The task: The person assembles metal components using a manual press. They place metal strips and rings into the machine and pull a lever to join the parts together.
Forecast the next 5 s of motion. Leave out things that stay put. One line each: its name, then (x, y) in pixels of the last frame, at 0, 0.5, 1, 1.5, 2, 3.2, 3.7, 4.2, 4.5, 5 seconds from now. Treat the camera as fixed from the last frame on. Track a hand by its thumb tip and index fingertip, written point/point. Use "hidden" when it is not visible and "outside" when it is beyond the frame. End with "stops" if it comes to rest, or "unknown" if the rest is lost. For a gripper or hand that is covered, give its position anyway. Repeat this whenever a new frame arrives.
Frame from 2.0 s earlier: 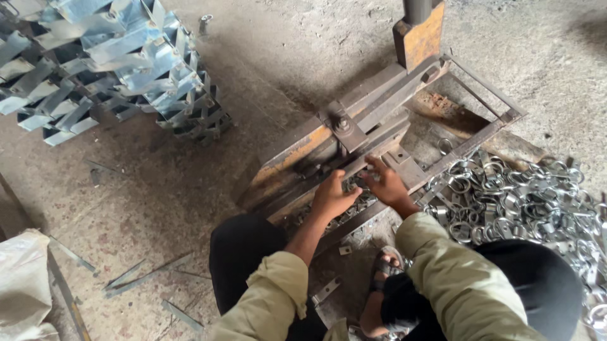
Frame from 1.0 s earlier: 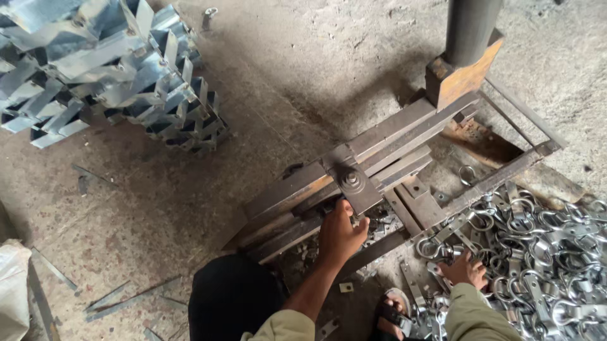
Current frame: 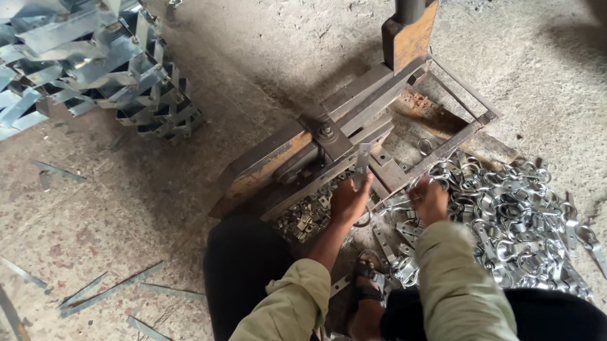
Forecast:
metal strap with ring: (361, 180) (367, 177) (371, 170) (372, 177) (372, 170) (362, 189) (357, 184) (360, 186) (356, 187) (355, 186)
metal strap with ring: hidden (389, 241) (429, 197) (391, 207) (413, 181) (377, 180) (380, 173) (383, 173) (386, 175) (384, 180)
left hand: (370, 176)/(363, 192) (366, 177)/(366, 184) (375, 167)/(377, 174) (375, 170)/(372, 172) (375, 167)/(380, 174) (349, 173)/(358, 180) (357, 175)/(358, 185) (368, 180)/(355, 184) (359, 180)/(356, 184) (357, 177)/(345, 181)
right hand: (425, 172)/(418, 180) (375, 233)/(388, 229) (413, 204)/(409, 205) (383, 218)/(385, 204) (406, 206)/(411, 189) (376, 205)/(379, 172) (376, 195)/(382, 165) (377, 195)/(384, 167) (381, 194)/(387, 169) (386, 197)/(392, 178)

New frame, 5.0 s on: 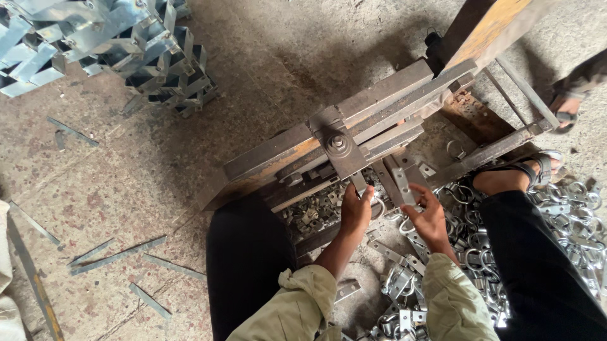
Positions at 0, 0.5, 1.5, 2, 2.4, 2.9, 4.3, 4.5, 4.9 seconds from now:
metal strap with ring: (367, 192) (367, 192) (373, 188) (372, 188) (374, 187) (366, 203) (95, 250) stops
metal strap with ring: (402, 188) (408, 185) (405, 190) (401, 191) (406, 182) (392, 174) (375, 193) (375, 191) (379, 187)
left hand: (370, 184)/(357, 183) (372, 186)/(369, 187) (373, 178)/(370, 173) (371, 177)/(368, 174) (374, 174)/(369, 173) (376, 217)/(367, 211) (356, 267)/(352, 267) (360, 262)/(356, 264) (379, 245)/(371, 248)
right hand: (400, 209)/(411, 186) (398, 209)/(414, 179) (397, 215)/(411, 187) (393, 215)/(405, 187) (396, 208)/(408, 178) (388, 201)/(400, 168) (364, 205)/(375, 172) (363, 204)/(374, 172) (369, 206)/(377, 170)

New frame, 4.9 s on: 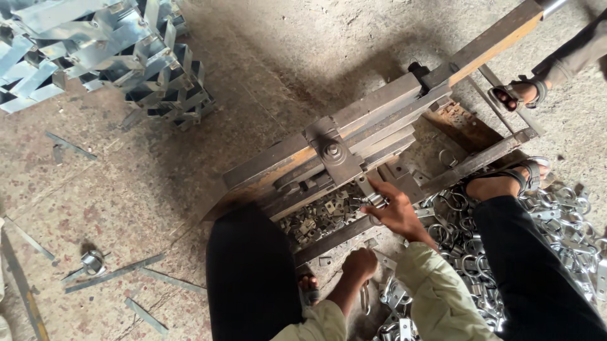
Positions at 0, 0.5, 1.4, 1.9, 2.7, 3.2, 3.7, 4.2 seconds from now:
metal strap with ring: (372, 193) (375, 174) (363, 180) (365, 175) (204, 192) (81, 243) stops
metal strap with ring: (365, 292) (366, 270) (358, 238) (362, 231) (376, 212) (376, 184) (368, 195) (364, 192)
left hand: (373, 251)/(365, 255) (363, 233)/(364, 238) (359, 234)/(349, 227) (361, 226)/(358, 222) (373, 211)/(376, 209) (373, 184)/(380, 181) (362, 187)/(365, 185) (366, 181)/(364, 182)
right hand: (362, 211)/(369, 176) (369, 199)/(383, 178) (348, 189)/(362, 171) (350, 186)/(361, 164) (393, 184)/(397, 166) (380, 188)/(383, 167) (367, 188)/(366, 169) (413, 214)/(413, 210)

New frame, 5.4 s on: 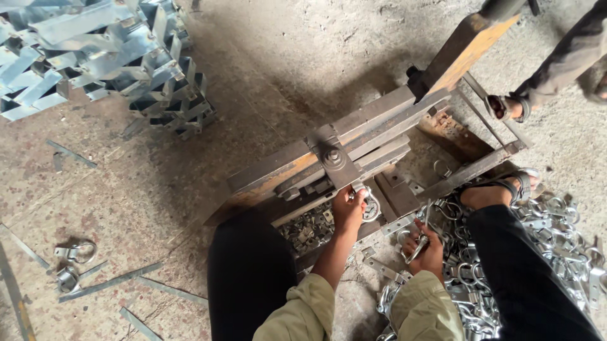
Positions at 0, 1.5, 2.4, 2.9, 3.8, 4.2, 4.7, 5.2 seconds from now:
metal strap with ring: (364, 199) (366, 216) (52, 179) stops
metal strap with ring: (420, 237) (379, 178) (361, 191) (362, 199) (368, 194) (371, 188) (366, 197) (364, 196)
metal strap with ring: hidden hidden hidden hidden (391, 244) (410, 254) (404, 240) (402, 234)
left hand: (364, 190)/(363, 185) (374, 231)/(369, 225) (358, 194)/(348, 191) (372, 192)/(372, 195) (378, 197)/(367, 190) (377, 189)/(375, 187) (364, 186)/(364, 185) (364, 185)/(363, 183)
right hand: (426, 228)/(417, 222) (382, 205)/(391, 176) (364, 208)/(372, 179) (404, 199)/(401, 179) (391, 252)/(391, 250) (406, 245)/(406, 244) (398, 250)/(398, 249) (397, 248)/(397, 247)

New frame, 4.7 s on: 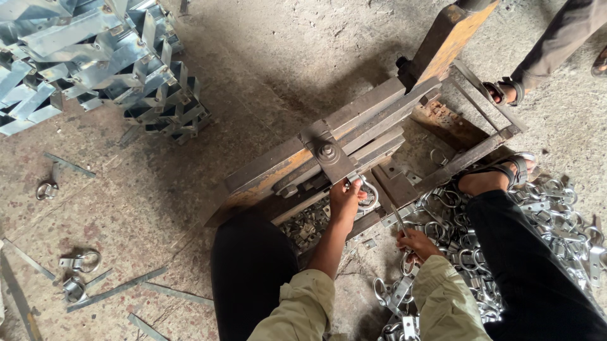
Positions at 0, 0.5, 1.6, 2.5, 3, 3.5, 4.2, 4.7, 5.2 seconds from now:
metal strap with ring: (363, 191) (361, 191) (355, 189) (358, 189) (344, 188) (115, 129) stops
metal strap with ring: (403, 232) (401, 227) (373, 177) (394, 179) (384, 174) (367, 188) (366, 194) (361, 187) (369, 184)
left hand: (359, 179)/(360, 179) (359, 179)/(358, 178) (359, 183)/(361, 180) (360, 180)/(351, 176) (357, 203)/(356, 192) (377, 243)/(368, 247) (368, 195)/(367, 195) (370, 199)/(359, 184) (373, 197)/(369, 182)
right hand: (398, 242)/(397, 241) (397, 241)/(396, 240) (362, 191)/(364, 177) (379, 203)/(395, 178) (380, 200)/(389, 174) (360, 204)/(370, 178) (375, 220)/(379, 192) (397, 253)/(402, 250) (412, 265)/(417, 264)

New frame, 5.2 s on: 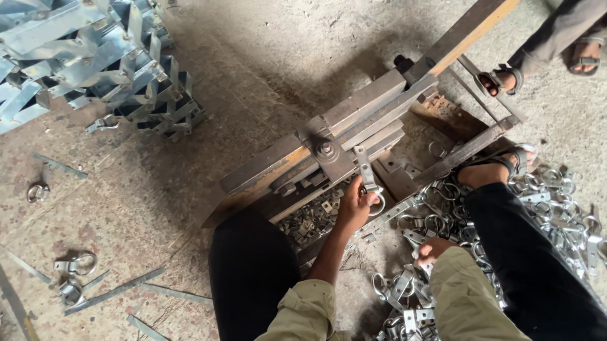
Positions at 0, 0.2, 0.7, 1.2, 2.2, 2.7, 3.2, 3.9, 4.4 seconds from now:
metal strap with ring: (369, 180) (371, 180) (360, 191) (361, 192) (375, 231) (1, 194) stops
metal strap with ring: (418, 254) (418, 229) (381, 260) (390, 261) (387, 180) (372, 176) (363, 187) (368, 194) (366, 189)
left hand: (372, 193)/(368, 177) (375, 186)/(374, 178) (358, 183)/(355, 174) (359, 181)/(357, 175) (370, 235)/(369, 228) (237, 216)/(249, 211) (362, 196)/(350, 200) (368, 190)/(364, 187) (377, 182)/(360, 172)
right hand: (411, 258)/(416, 258) (420, 218)/(413, 224) (367, 246)/(372, 261) (386, 239)/(384, 247) (382, 210)/(389, 179) (367, 207)/(380, 172) (356, 205)/(362, 174) (388, 201)/(395, 181) (362, 275)/(364, 259)

